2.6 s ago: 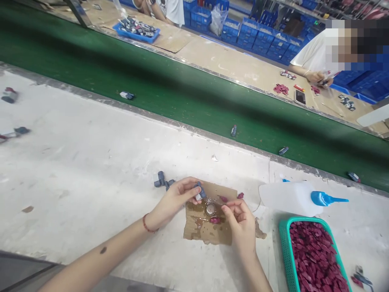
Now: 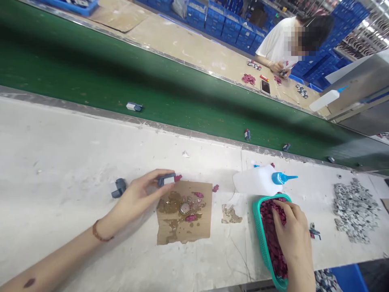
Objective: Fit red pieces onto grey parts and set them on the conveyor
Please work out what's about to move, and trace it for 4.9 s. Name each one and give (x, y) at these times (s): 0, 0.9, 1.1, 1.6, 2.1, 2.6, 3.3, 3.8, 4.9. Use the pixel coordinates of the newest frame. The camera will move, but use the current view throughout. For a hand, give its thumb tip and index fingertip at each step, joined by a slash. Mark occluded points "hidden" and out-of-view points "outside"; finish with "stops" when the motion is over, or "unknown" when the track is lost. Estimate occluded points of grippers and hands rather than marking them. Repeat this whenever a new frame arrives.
grey part with white band: (167, 179) (253, 144) stops
grey part with white band: (134, 107) (158, 109) (165, 129) (149, 190) (152, 199) (158, 206) (164, 209) (162, 153) (187, 127)
small red piece: (178, 178) (260, 147) stops
small red piece: hidden (235, 215) (205, 210) (174, 212) (181, 203) (174, 205) (173, 209) (173, 152) (194, 128)
left hand: (174, 183)/(175, 176) (160, 111)/(164, 111) (164, 123)/(171, 132) (171, 191)/(174, 179) (176, 202)/(178, 194) (174, 199)/(181, 211) (180, 203)/(183, 215) (172, 157)/(169, 148) (149, 197)/(158, 181)
right hand: (275, 208)/(270, 203) (239, 207)/(235, 208) (208, 202)/(206, 203) (188, 207)/(183, 212) (195, 199)/(193, 201) (189, 204)/(187, 205) (184, 207)/(181, 212) (273, 212)/(270, 209) (230, 206)/(228, 209)

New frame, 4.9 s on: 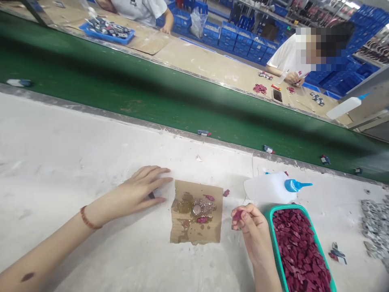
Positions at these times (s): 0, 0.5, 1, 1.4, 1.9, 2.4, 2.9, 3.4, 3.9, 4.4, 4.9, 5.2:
grey part with white band: (151, 195) (162, 188) (182, 194) (175, 189) (172, 192) (184, 204) (186, 212) (187, 214) (182, 156) (212, 127) stops
grey part with white band: (19, 83) (19, 83) (19, 83) (19, 83) (19, 83) (19, 83) (19, 83) (19, 83) (19, 83) (111, 111) (156, 125) (183, 175)
small red piece: (237, 215) (216, 206) (192, 208) (189, 207) (194, 206) (196, 205) (187, 209) (190, 212) (191, 156) (210, 131) stops
small red piece: hidden hidden hidden hidden hidden hidden hidden hidden hidden hidden (270, 221) (223, 209)
left hand: (165, 196)/(173, 182) (160, 193)/(169, 181) (185, 194)/(188, 189) (179, 191)/(180, 184) (182, 194)/(182, 191) (187, 209)/(199, 195) (187, 214)/(200, 206) (189, 219)/(200, 210) (187, 159)/(188, 153) (158, 115)/(154, 106) (155, 117)/(164, 125) (194, 182)/(195, 180)
right hand: (241, 210)/(238, 214) (221, 201)/(218, 206) (201, 206)/(197, 209) (198, 208)/(197, 217) (202, 204)/(202, 212) (205, 205)/(205, 207) (199, 211)/(197, 214) (194, 216)/(191, 223) (282, 213)/(281, 214) (277, 210)/(277, 214) (275, 218)/(270, 217) (225, 203)/(225, 213)

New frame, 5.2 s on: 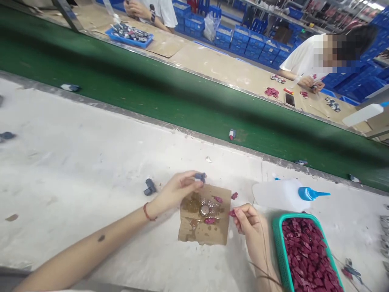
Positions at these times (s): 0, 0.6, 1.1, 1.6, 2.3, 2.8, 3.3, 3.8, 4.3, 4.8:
grey part with white band: (200, 177) (190, 185) (190, 188) (197, 199) (201, 206) (208, 156) (234, 137) stops
grey part with white band: (70, 88) (70, 88) (70, 88) (70, 88) (70, 88) (70, 88) (70, 88) (159, 113) (195, 172) (193, 187)
small red piece: (232, 213) (200, 207) (209, 203) (207, 203) (209, 207) (213, 156) (236, 133) stops
small red piece: hidden hidden hidden hidden hidden hidden (299, 222) (255, 219) (208, 210) (205, 213)
left hand: (206, 183)/(205, 181) (201, 192)/(199, 190) (202, 201)/(206, 192) (205, 209)/(210, 205) (206, 215)/(212, 209) (206, 160)/(203, 151) (183, 125)/(182, 118) (156, 116)/(156, 114) (196, 170)/(197, 176) (199, 193)/(198, 187)
right hand: (235, 207)/(234, 217) (207, 209)/(204, 219) (217, 202)/(214, 209) (214, 206)/(210, 209) (209, 209)/(205, 216) (294, 226)/(294, 226) (299, 221)/(297, 221) (261, 215)/(254, 219) (209, 210)/(210, 217) (206, 209)/(206, 221)

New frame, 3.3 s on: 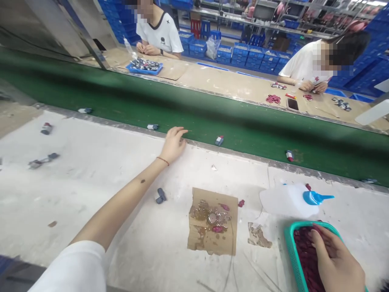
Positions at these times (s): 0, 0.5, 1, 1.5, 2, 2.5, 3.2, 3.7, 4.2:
grey part with white band: (153, 127) (167, 130) (195, 178) (197, 193) (203, 205) (203, 208) (203, 205) (207, 142) (253, 153)
grey part with white band: (85, 110) (85, 110) (85, 110) (85, 110) (85, 110) (85, 110) (85, 110) (85, 110) (159, 126)
small red piece: (314, 233) (263, 228) (214, 219) (212, 221) (218, 214) (213, 215) (210, 209) (211, 141) (258, 155)
left hand: (188, 137)/(188, 131) (166, 131)/(166, 130) (200, 178)/(202, 184) (204, 200)/(203, 195) (210, 214)/(216, 203) (211, 215)/(218, 205) (209, 210)/(213, 209) (207, 144)/(209, 137) (165, 126)/(162, 121)
right hand: (311, 230)/(310, 230) (265, 221)/(260, 226) (215, 218)/(217, 225) (212, 217)/(212, 229) (220, 212)/(219, 213) (215, 212)/(213, 214) (251, 223)/(243, 223) (306, 245)/(301, 244) (305, 241)/(298, 235)

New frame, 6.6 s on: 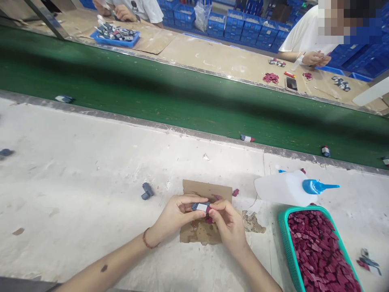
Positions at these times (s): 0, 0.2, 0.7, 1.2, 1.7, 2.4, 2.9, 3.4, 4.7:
grey part with white band: (200, 208) (205, 209) (198, 126) (280, 143) stops
grey part with white band: (146, 191) (146, 191) (146, 191) (147, 193) (148, 187) (181, 198) (177, 200) (177, 207) (197, 124)
grey part with white band: (64, 99) (64, 99) (64, 99) (64, 99) (64, 99) (64, 99) (64, 99) (64, 99) (166, 122)
small red piece: (208, 209) (212, 213) (206, 125) (277, 138) stops
small red piece: hidden hidden hidden (276, 232) (195, 217) (196, 212) (181, 212) (175, 211) (201, 129)
left hand: (208, 214)/(208, 202) (209, 216)/(211, 203) (197, 128)/(196, 120) (158, 186)/(168, 173) (150, 185)/(159, 187) (193, 199)/(194, 195) (190, 200)/(195, 196) (195, 206)/(200, 202) (170, 125)/(171, 121)
right hand: (211, 208)/(209, 213) (212, 211)/(208, 213) (306, 234)/(296, 226) (274, 228)/(269, 223) (209, 209)/(207, 218) (211, 205)/(210, 211) (207, 213)/(204, 217) (204, 214)/(198, 219) (301, 236)/(293, 225)

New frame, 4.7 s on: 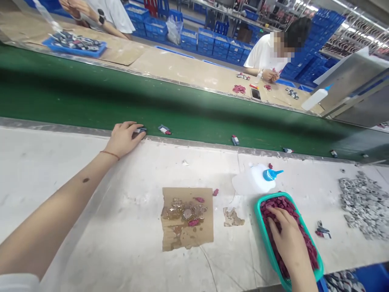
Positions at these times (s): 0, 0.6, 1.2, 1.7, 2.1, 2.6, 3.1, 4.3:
grey part with white band: (140, 131) (158, 161) (156, 191) (156, 195) (164, 199) (166, 201) (176, 188) (184, 130)
small red piece: hidden (245, 213) (180, 207) (182, 205) (184, 203) (178, 202) (185, 191) (184, 125)
left hand: (144, 133)/(145, 129) (167, 156)/(164, 162) (170, 190)/(175, 184) (172, 197)/(174, 194) (179, 206)/(179, 200) (182, 209)/(181, 203) (187, 188)/(186, 184) (205, 285)/(230, 269)
right hand: (270, 216)/(264, 210) (250, 212)/(243, 210) (193, 209)/(184, 211) (192, 216)/(182, 217) (197, 205)/(193, 207) (191, 205)/(186, 209) (198, 201)/(190, 198) (186, 233)/(177, 239)

